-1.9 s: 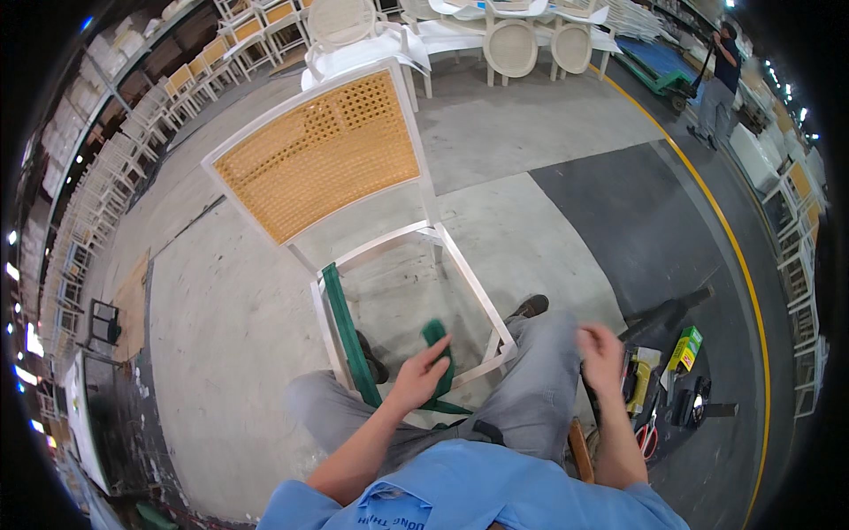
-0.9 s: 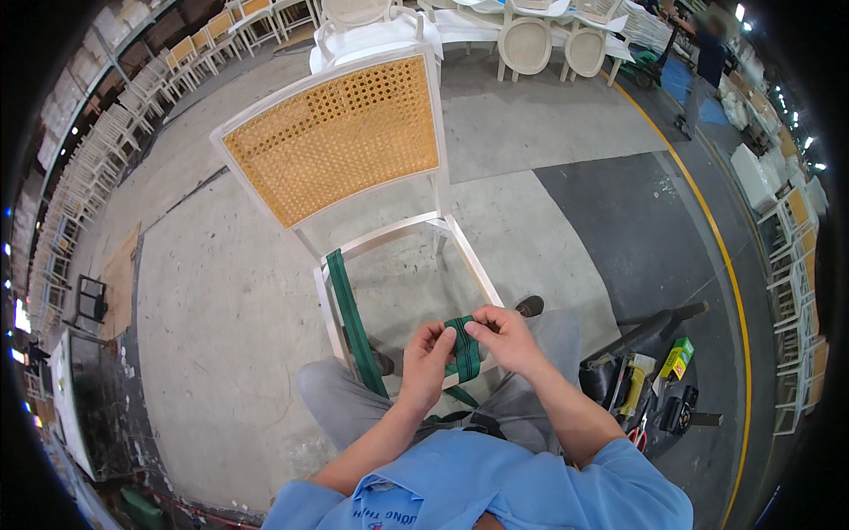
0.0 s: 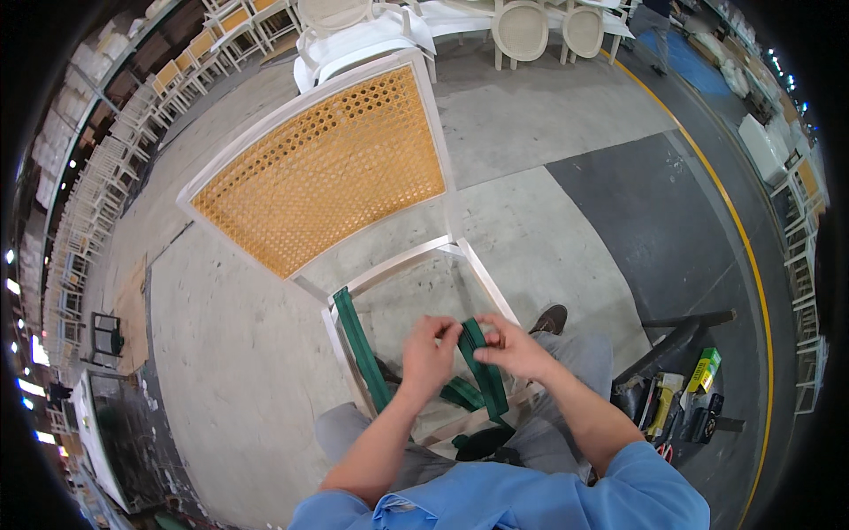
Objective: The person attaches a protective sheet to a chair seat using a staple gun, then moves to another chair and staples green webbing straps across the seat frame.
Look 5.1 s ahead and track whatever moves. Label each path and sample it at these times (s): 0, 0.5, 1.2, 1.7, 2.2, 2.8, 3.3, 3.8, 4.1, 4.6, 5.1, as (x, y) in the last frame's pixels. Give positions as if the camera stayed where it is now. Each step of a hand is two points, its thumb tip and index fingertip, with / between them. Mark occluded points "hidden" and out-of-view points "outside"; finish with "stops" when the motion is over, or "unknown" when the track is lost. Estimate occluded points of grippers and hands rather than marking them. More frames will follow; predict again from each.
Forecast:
green webbing strap: (483, 367) (468, 327) (478, 343) (461, 332) (469, 330) (477, 321) stops
yellow pneumatic staple gun: (662, 403) (662, 403) (662, 403) (662, 403) (659, 400) (490, 262) (456, 248) (452, 249) (446, 250) (446, 251) (460, 251)
left hand: (456, 328)/(450, 321) (428, 246)/(425, 247) (433, 266)/(430, 246) (426, 266)/(423, 240) (433, 268)/(430, 239) (440, 270)/(434, 242) (443, 269)/(437, 243) (446, 272)/(441, 270) (451, 274)/(450, 278) (451, 275)/(451, 280) (470, 294)/(478, 296)
right hand: (476, 357)/(471, 328) (463, 294)/(465, 270) (441, 268)/(438, 249) (613, 351)/(614, 343) (658, 402)/(671, 388) (477, 254)/(484, 260) (437, 240)/(448, 244) (437, 243)/(447, 248) (431, 244)/(442, 250) (435, 246)/(444, 250) (450, 244)/(461, 247)

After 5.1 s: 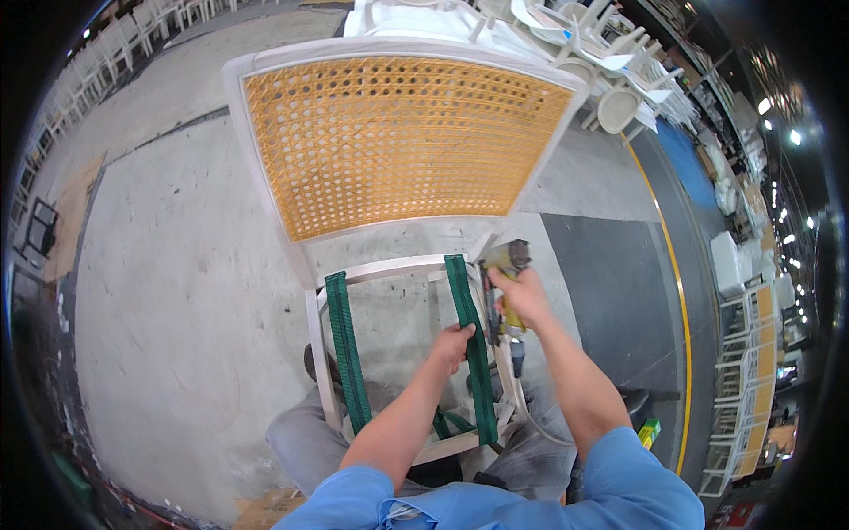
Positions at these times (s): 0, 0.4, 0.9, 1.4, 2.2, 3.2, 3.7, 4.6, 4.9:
white chair frame with cane back: (398, 223) (398, 223) (398, 223) (396, 210) (431, 209) (407, 199) (404, 200) (415, 216) (414, 212)
green webbing strap: (475, 350) (463, 354) (457, 348) (451, 334) (468, 324) (442, 309) (454, 319) (417, 323) (409, 326)
yellow pneumatic staple gun: (507, 282) (647, 394) (615, 449) (610, 455) stops
left hand: (475, 321)/(479, 325) (481, 415)/(490, 424) (463, 411)/(471, 415) (468, 388)/(479, 392) (498, 403)/(459, 396) (483, 388)/(448, 384) (484, 390)/(452, 384) (481, 403)/(460, 398) (478, 407)/(463, 400)
right hand: (493, 271)/(496, 275) (649, 378)/(643, 382) (628, 435)/(617, 438) (583, 398)/(575, 399) (474, 414)/(470, 416) (459, 385)/(459, 386) (486, 378)/(464, 375) (465, 366)/(456, 362) (460, 357)/(452, 354)

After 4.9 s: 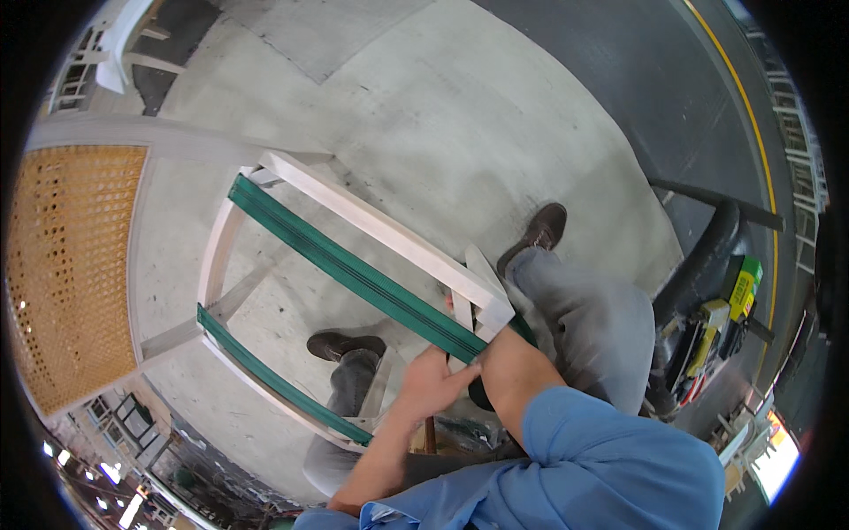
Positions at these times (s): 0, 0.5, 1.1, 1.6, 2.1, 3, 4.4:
green webbing strap: (356, 274) (354, 269) (345, 247) (365, 227) (379, 215) (372, 204) (362, 267)
yellow pneumatic staple gun: (706, 334) (706, 334) (706, 334) (706, 338) (575, 369) (509, 356) (555, 354)
left hand: (478, 361)/(461, 346) (430, 283)/(440, 276) (429, 246)/(442, 240) (430, 245)/(440, 233) (463, 241)/(474, 233) (466, 244)/(474, 236) (472, 358)/(493, 344)
right hand: (460, 241)/(449, 242) (449, 240)/(440, 242) (559, 326)/(556, 322) (697, 337)/(708, 315) (557, 384)/(565, 350) (486, 379)/(496, 350) (529, 376)/(538, 354)

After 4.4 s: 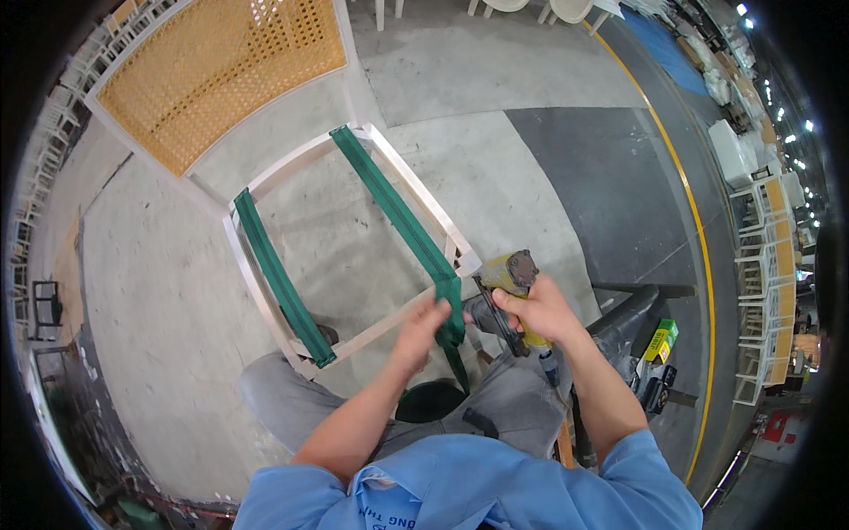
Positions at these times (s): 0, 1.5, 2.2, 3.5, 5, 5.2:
green webbing strap: (401, 212) (389, 209) (391, 219) (404, 225) (408, 230) (408, 230)
yellow pneumatic staple gun: (509, 291) (619, 298) (626, 371) stops
red-handled scissors: (618, 417) (618, 417) (618, 417) (490, 292) (613, 424) (613, 424)
left hand: (446, 301)/(460, 303) (426, 268)/(423, 273) (423, 294)/(420, 301) (421, 277)/(427, 289) (413, 341)/(403, 349) (426, 344)/(422, 362)
right hand: (492, 294)/(497, 293) (612, 286)/(607, 284) (622, 376)/(624, 381) (494, 298)/(483, 281) (612, 382)/(621, 369) (491, 361)/(490, 324)

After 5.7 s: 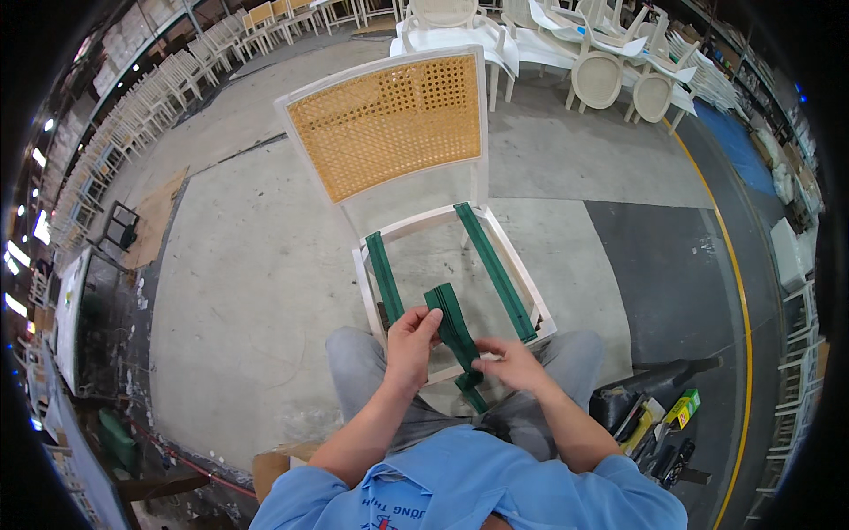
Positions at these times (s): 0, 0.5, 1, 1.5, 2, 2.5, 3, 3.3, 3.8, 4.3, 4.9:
green webbing strap: (454, 331) (460, 338) (455, 321) (450, 294) (445, 293) (451, 300) (453, 301) (454, 302) (450, 293) stops
yellow pneumatic staple gun: (642, 424) (642, 424) (642, 424) hidden hidden hidden (639, 429) (653, 410) (468, 217) (429, 214) (423, 218)
left hand: (435, 312)/(439, 312) (439, 313)/(441, 313) (439, 298)/(433, 291) (416, 247)/(411, 238) (423, 245)/(412, 225) (422, 246)/(411, 224) unknown
right hand: (474, 361)/(471, 345) (460, 310)/(458, 300) (454, 289)/(452, 281) (429, 231)/(430, 231) (416, 222)/(420, 219) (605, 289)/(604, 288) (635, 429)/(641, 428) (646, 415)/(659, 398) (467, 221)/(475, 223) (419, 212)/(426, 218) (414, 214)/(422, 221)

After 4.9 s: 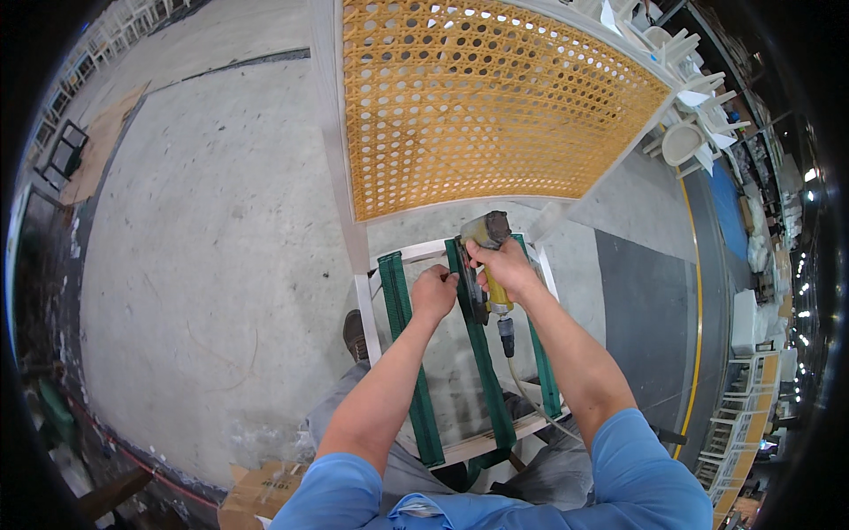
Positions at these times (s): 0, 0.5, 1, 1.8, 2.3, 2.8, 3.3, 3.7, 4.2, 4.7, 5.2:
white chair frame with cane back: (464, 199) (464, 199) (464, 199) (464, 199) (464, 199) (464, 199) (464, 199) (460, 189) (469, 176) (463, 182) (466, 213)
green webbing strap: (482, 350) (484, 351) (484, 351) (481, 350) (469, 350) (471, 348) (484, 342) (459, 331) (465, 324) (461, 315) (449, 320)
yellow pneumatic staple gun: (487, 261) (482, 264) (492, 265) (660, 490) (608, 475) (620, 485) stops
left hand: (457, 275)/(448, 274) (459, 276)/(452, 276) (460, 273)/(454, 276) (484, 310)/(492, 316) (485, 412)/(494, 418) (478, 393)/(489, 395) (499, 424)/(506, 425) (493, 412)/(465, 400) (490, 410)/(460, 403) (490, 412)/(462, 404) (496, 421)/(470, 411)
right hand: (467, 243)/(471, 251) (461, 249)/(466, 256) (472, 247)/(476, 255) (668, 470)/(660, 470) (627, 465)/(621, 468) (637, 441)/(642, 427) (486, 410)/(480, 411) (470, 409)/(471, 406) (493, 401)/(480, 412) (482, 371)/(473, 375) (468, 380)/(463, 383)

